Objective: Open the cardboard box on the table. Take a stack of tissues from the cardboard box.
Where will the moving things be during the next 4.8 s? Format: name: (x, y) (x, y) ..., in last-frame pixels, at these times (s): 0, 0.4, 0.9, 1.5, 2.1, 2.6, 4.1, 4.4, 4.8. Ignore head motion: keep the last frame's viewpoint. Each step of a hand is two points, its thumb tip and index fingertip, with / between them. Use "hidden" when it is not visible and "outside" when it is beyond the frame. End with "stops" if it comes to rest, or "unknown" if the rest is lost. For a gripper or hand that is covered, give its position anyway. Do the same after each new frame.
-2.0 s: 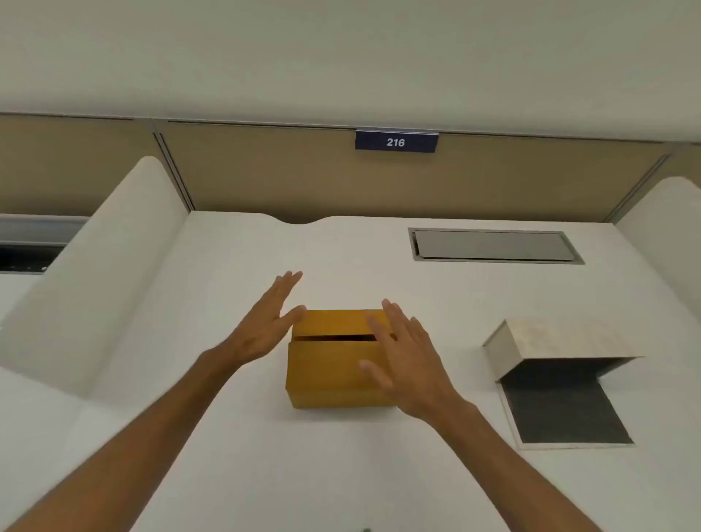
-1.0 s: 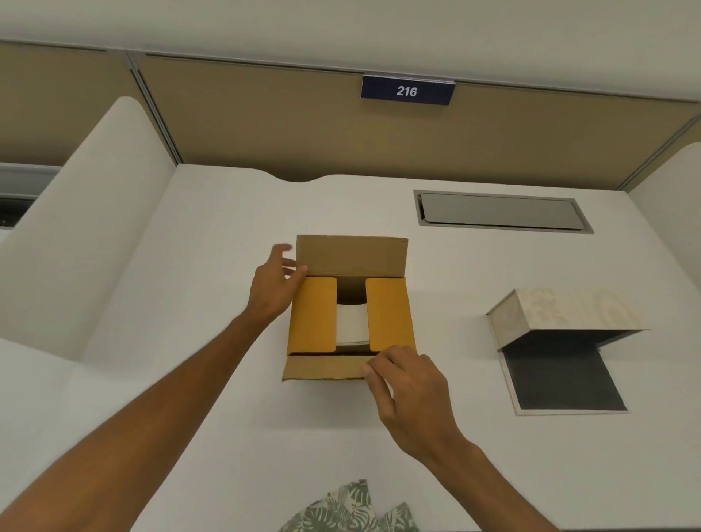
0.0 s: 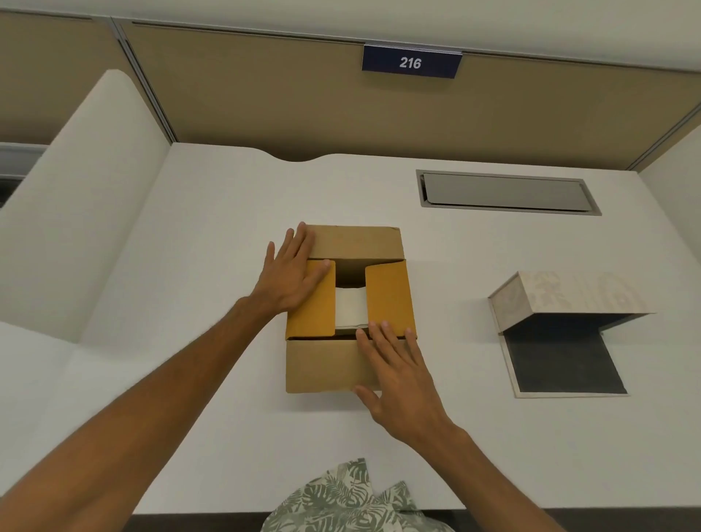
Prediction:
stack of white tissues: (350, 307) (350, 307) (350, 307) (350, 307) (344, 309) (345, 312) (349, 308) (350, 295) (364, 278)
left hand: (327, 262)/(309, 228) (354, 307)/(338, 256) (325, 306)/(328, 272) (292, 317)/(281, 279) (328, 351)/(291, 278) (329, 349)/(289, 281) stops
right hand: (354, 383)/(362, 329) (360, 321)/(368, 288) (369, 311)/(377, 288) (422, 319)/(423, 301) (361, 299)/(361, 279) (340, 329)/(341, 295) (344, 317)/(339, 285) (346, 302)/(342, 268) (357, 291)/(356, 253)

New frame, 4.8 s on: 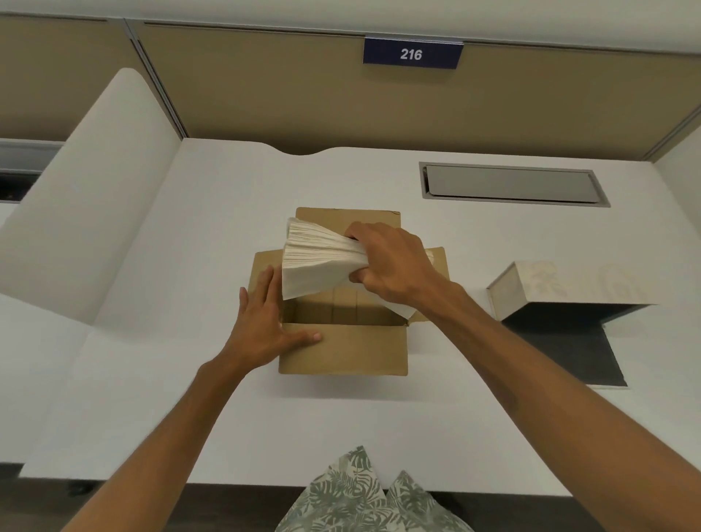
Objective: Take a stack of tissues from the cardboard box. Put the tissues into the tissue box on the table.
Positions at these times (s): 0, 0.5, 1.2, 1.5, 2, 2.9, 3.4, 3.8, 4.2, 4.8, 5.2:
yellow cardboard box: (346, 298) (359, 292) stops
stack of white tissues: (353, 263) (485, 305) (586, 384) (582, 407) (583, 410) (580, 412) (588, 410) (582, 410) (577, 408) (580, 408) (583, 409)
left hand: (324, 329)/(285, 263) (476, 343)/(438, 247) (563, 405)/(550, 365) (563, 425)/(553, 386) (551, 434)/(539, 391) (545, 436)/(528, 398) (633, 450)/(609, 373) (608, 431)/(602, 390) (611, 428)/(601, 388) (617, 428)/(606, 387) (576, 434)/(566, 391)
right hand: (348, 277)/(347, 239) (468, 315)/(460, 278) (578, 402)/(566, 362) (608, 428)/(595, 388) (618, 430)/(608, 389) (620, 436)/(621, 396) (618, 434)/(624, 397) (623, 441)/(639, 387) (606, 449)/(633, 397) (622, 432)/(635, 380) (627, 428)/(629, 396)

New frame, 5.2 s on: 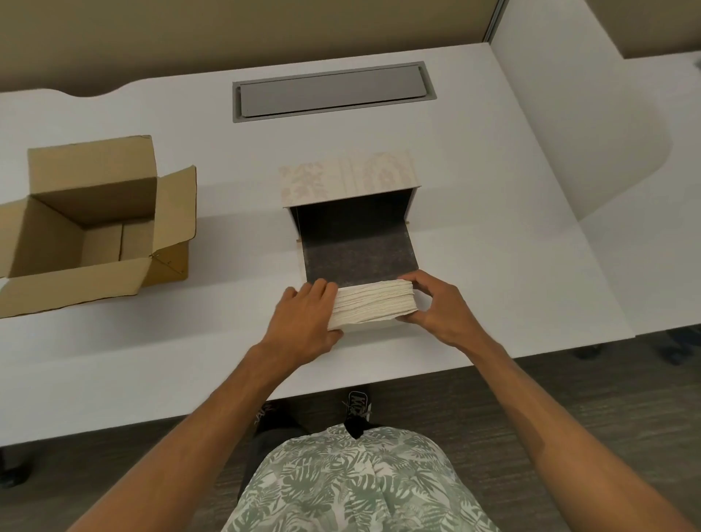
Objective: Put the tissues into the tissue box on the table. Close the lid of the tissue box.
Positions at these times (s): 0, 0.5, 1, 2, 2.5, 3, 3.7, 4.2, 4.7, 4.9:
stack of white tissues: (350, 304) (356, 264) (356, 245) (357, 243) (359, 242) (358, 241) (363, 258) hidden hidden hidden
cream patterned tissue box: (353, 214) (353, 214) (353, 214) (353, 214) (353, 214) (352, 203) (349, 228) (355, 240) stops
left hand: (346, 329)/(338, 290) (315, 263)/(303, 257) (319, 236)/(300, 246) (362, 265)/(335, 217) (375, 283)/(357, 239) (377, 283)/(357, 239) (378, 295)/(361, 259) (321, 278)/(309, 231) (320, 290)/(315, 249) (321, 291)/(315, 250)
right hand: (391, 313)/(396, 283) (405, 252)/(409, 240) (397, 227)/(406, 229) (398, 226)/(405, 239) (431, 160)/(435, 151) (375, 199)/(367, 151) (384, 251)/(373, 190) (397, 278)/(386, 210) (396, 281)/(391, 224) (395, 280)/(390, 225)

